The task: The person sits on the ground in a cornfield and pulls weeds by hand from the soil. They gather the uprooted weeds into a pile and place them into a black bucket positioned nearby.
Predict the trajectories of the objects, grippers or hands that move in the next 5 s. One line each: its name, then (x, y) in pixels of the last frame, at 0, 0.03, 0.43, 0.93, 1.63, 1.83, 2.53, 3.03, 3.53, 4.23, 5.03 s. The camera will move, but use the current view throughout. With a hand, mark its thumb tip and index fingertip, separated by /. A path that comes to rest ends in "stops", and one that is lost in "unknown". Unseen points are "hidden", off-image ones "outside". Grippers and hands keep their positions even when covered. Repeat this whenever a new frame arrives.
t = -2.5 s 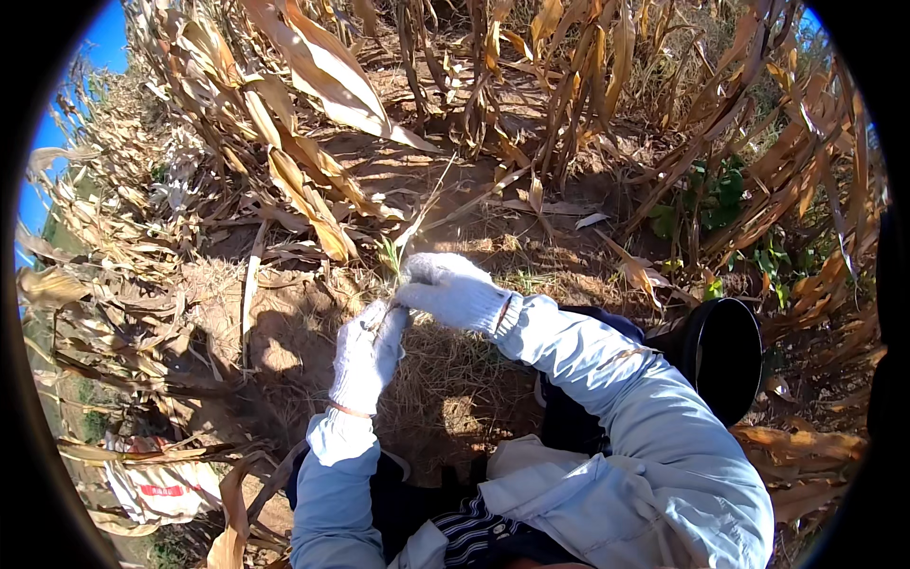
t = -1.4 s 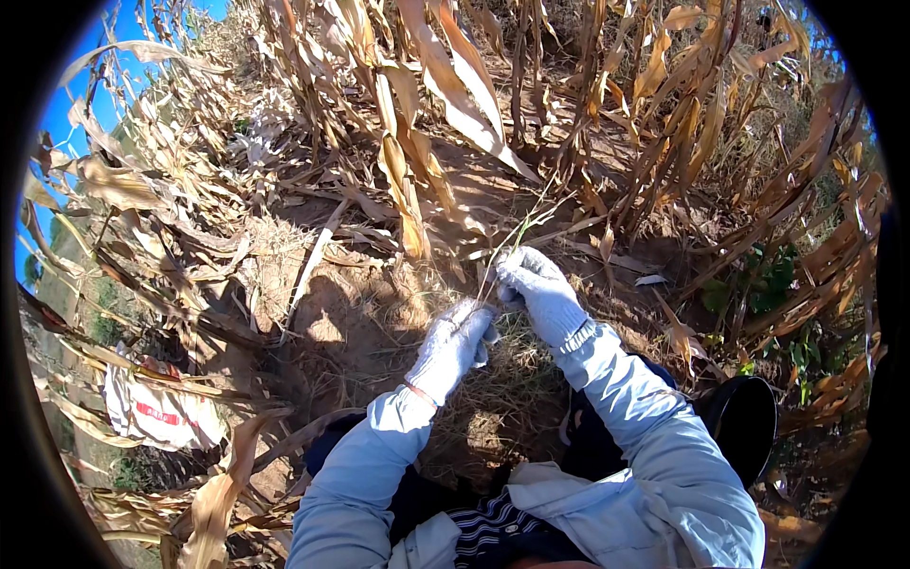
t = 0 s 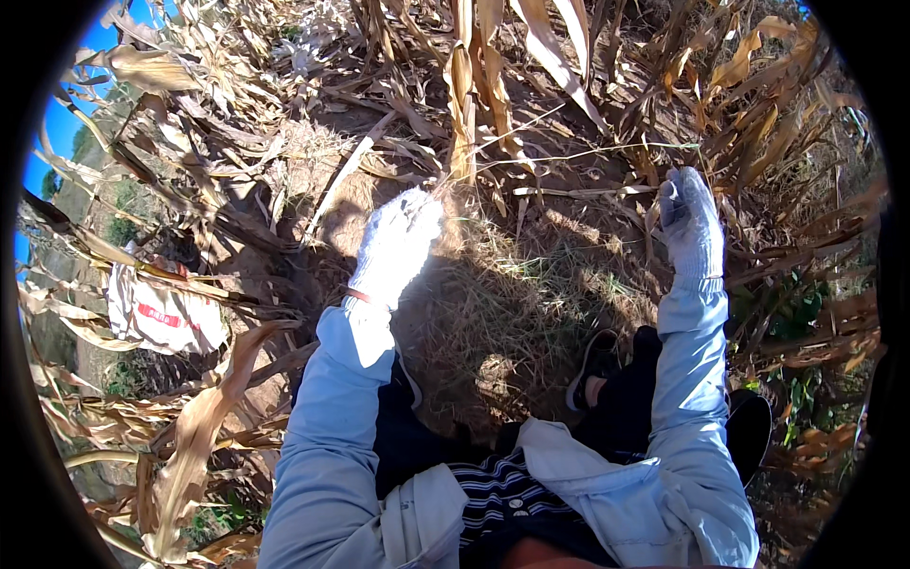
long thin grass stalk: (491, 166) (493, 170) (533, 194) (527, 189) (525, 204) (525, 212) (594, 198) (541, 202) (508, 182) (565, 188) (557, 208)
left hand: (430, 221)/(436, 210) (434, 223)/(442, 211) (490, 265)/(513, 229) (478, 255)/(496, 230) (464, 200)/(473, 210) (491, 227)/(488, 223) (516, 259)/(517, 253) (519, 262)/(516, 255) (520, 274)/(534, 254) (516, 271)/(558, 224) (512, 236)/(513, 228)
right hand: (691, 182)/(684, 174) (677, 181)/(670, 171) (549, 243)/(542, 225) (559, 231)/(553, 224) (593, 233)/(590, 220) (550, 249)/(550, 220) (567, 207)/(559, 205) (538, 232)/(529, 240) (528, 261)/(515, 254) (525, 269)/(509, 261) (520, 261)/(511, 264)

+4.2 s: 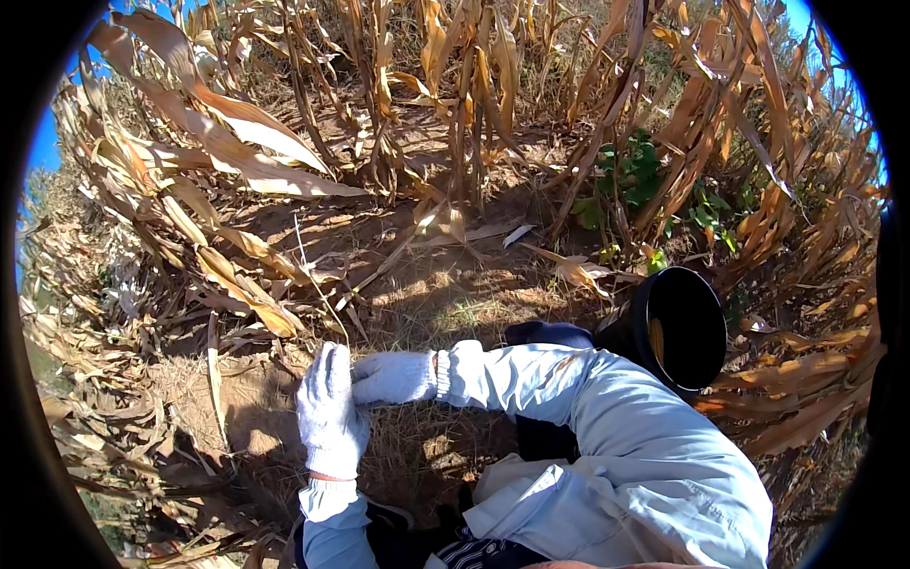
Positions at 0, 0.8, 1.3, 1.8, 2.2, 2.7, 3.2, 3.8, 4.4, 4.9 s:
long thin grass stalk: (330, 310) (335, 332) hidden hidden hidden hidden hidden hidden hidden hidden
pile of loose grass and weeds: (415, 415) (415, 415) (415, 415) (415, 415) (415, 415) (369, 386) (379, 379) (387, 376) (412, 366) (412, 366)
left hand: (349, 398)/(339, 348) (320, 381)/(319, 372) (284, 405)/(277, 394) (241, 449)/(233, 434) (221, 476)/(215, 467) (196, 481)/(193, 467) (204, 462)/(202, 451) outside/(182, 548) (399, 568)/outside (364, 551)/(355, 544)
right hand: (349, 396)/(342, 393) (342, 393)/(341, 396) (387, 336)/(391, 305) (437, 478)/(433, 472) (432, 494)/(419, 490) (366, 430)/(358, 417) (360, 439)/(350, 422) (396, 412)/(393, 410) (441, 392)/(440, 386) (459, 419)/(460, 412)

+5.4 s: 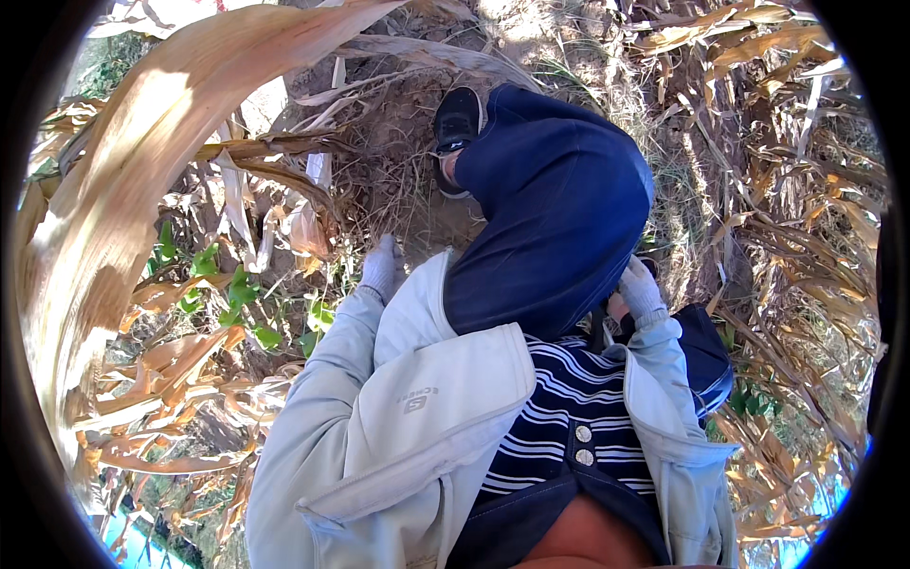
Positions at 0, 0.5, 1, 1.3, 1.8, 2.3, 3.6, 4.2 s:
left hand: (410, 243)/(402, 246) (380, 272)/(355, 263) (399, 204)/(382, 187) (392, 93)/(389, 73) outside/(440, 0) outside/(434, 4) outside/(428, 2) unknown
right hand: (615, 258)/(608, 253) (595, 262)/(592, 254) (588, 267)/(591, 255) (584, 262)/(582, 248) (582, 261)/(583, 243) (579, 265)/(576, 247) (591, 280)/(589, 257) (694, 298)/(699, 281)

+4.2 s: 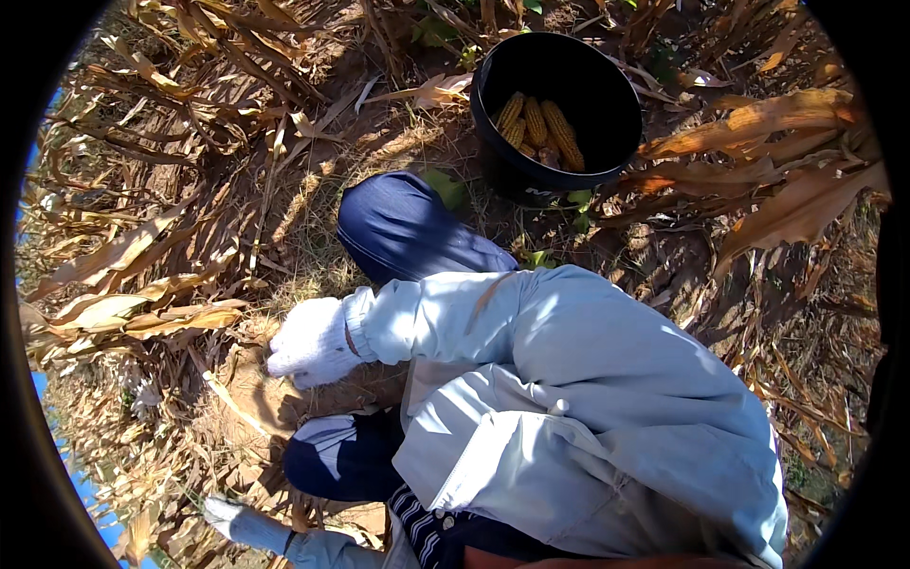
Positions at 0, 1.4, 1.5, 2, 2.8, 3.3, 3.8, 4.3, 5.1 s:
left hand: (208, 502)/(202, 495) (230, 432)/(221, 439) (233, 439)/(224, 443) (231, 419)/(233, 419) (238, 445)/(249, 450) (240, 418)/(250, 432) (249, 428)/(256, 441) (242, 420)/(252, 436) (240, 407)/(248, 420)
right hand: (306, 381)/(300, 365) (523, 262)/(521, 252) (521, 265)/(518, 256) (501, 218)/(501, 207) (439, 149)/(439, 146) (422, 110)/(426, 100) (403, 166)/(401, 150) (440, 136)/(482, 120) (435, 134)/(432, 146)

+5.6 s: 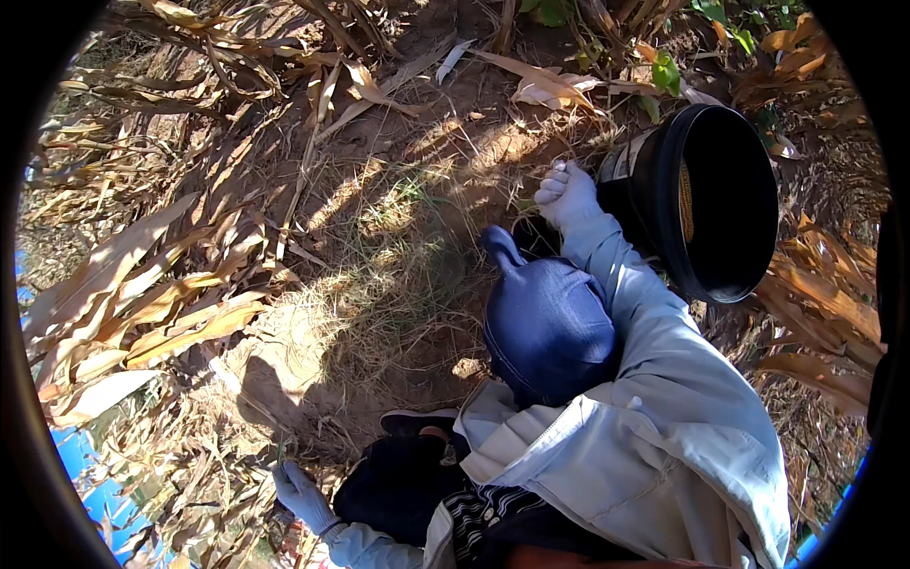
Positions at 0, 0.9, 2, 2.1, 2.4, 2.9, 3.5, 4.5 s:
bunch of green grassy weeds: (547, 174) (173, 527) (247, 433) (244, 428) (254, 432) (256, 441) (263, 439) (262, 462)
left hand: (285, 461)/(297, 472) (246, 505)/(254, 497) (325, 400)/(323, 389) (331, 395)/(329, 387) (326, 393)/(325, 388) (315, 391)/(317, 389) (283, 408)/(289, 412) (325, 401)/(322, 391)

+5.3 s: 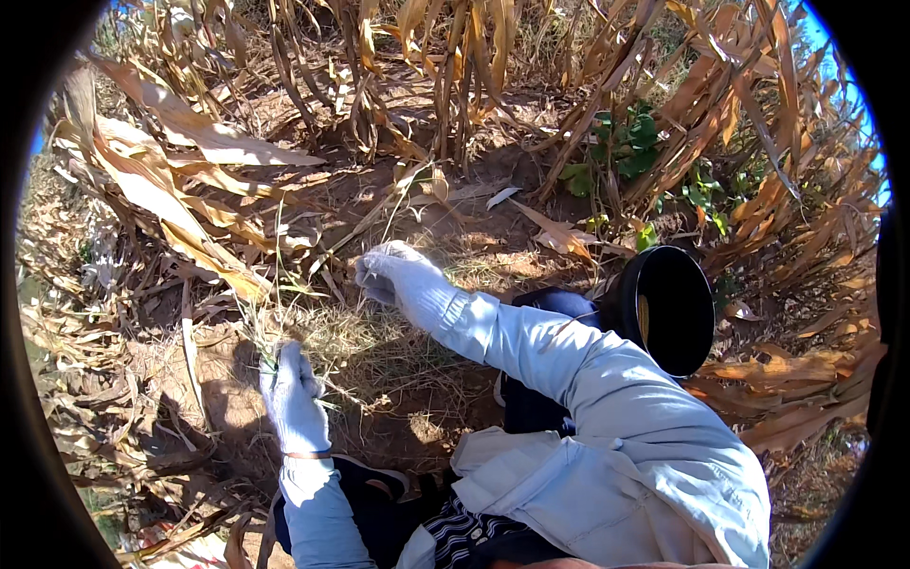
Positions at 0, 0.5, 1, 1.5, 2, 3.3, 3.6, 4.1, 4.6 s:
bunch of green grassy weeds: (277, 334) (262, 323) (306, 319) (330, 306) (279, 318) (309, 323) (292, 323) (293, 321) (241, 356)
left hand: (288, 342)/(294, 354) (275, 345)/(286, 350) (322, 345)/(330, 348) (345, 335)/(356, 342) (285, 344)/(306, 349) (324, 336)/(334, 336) (307, 336)/(323, 335) (313, 336)/(324, 337) (261, 355)/(273, 361)
right hand: (372, 253)/(369, 260) (354, 313)/(359, 287) (349, 321)/(342, 310) (339, 298)/(332, 299) (376, 224)/(373, 222) (342, 271)/(331, 271) (349, 271)/(339, 268) (345, 263)/(338, 260) (412, 184)/(405, 184)

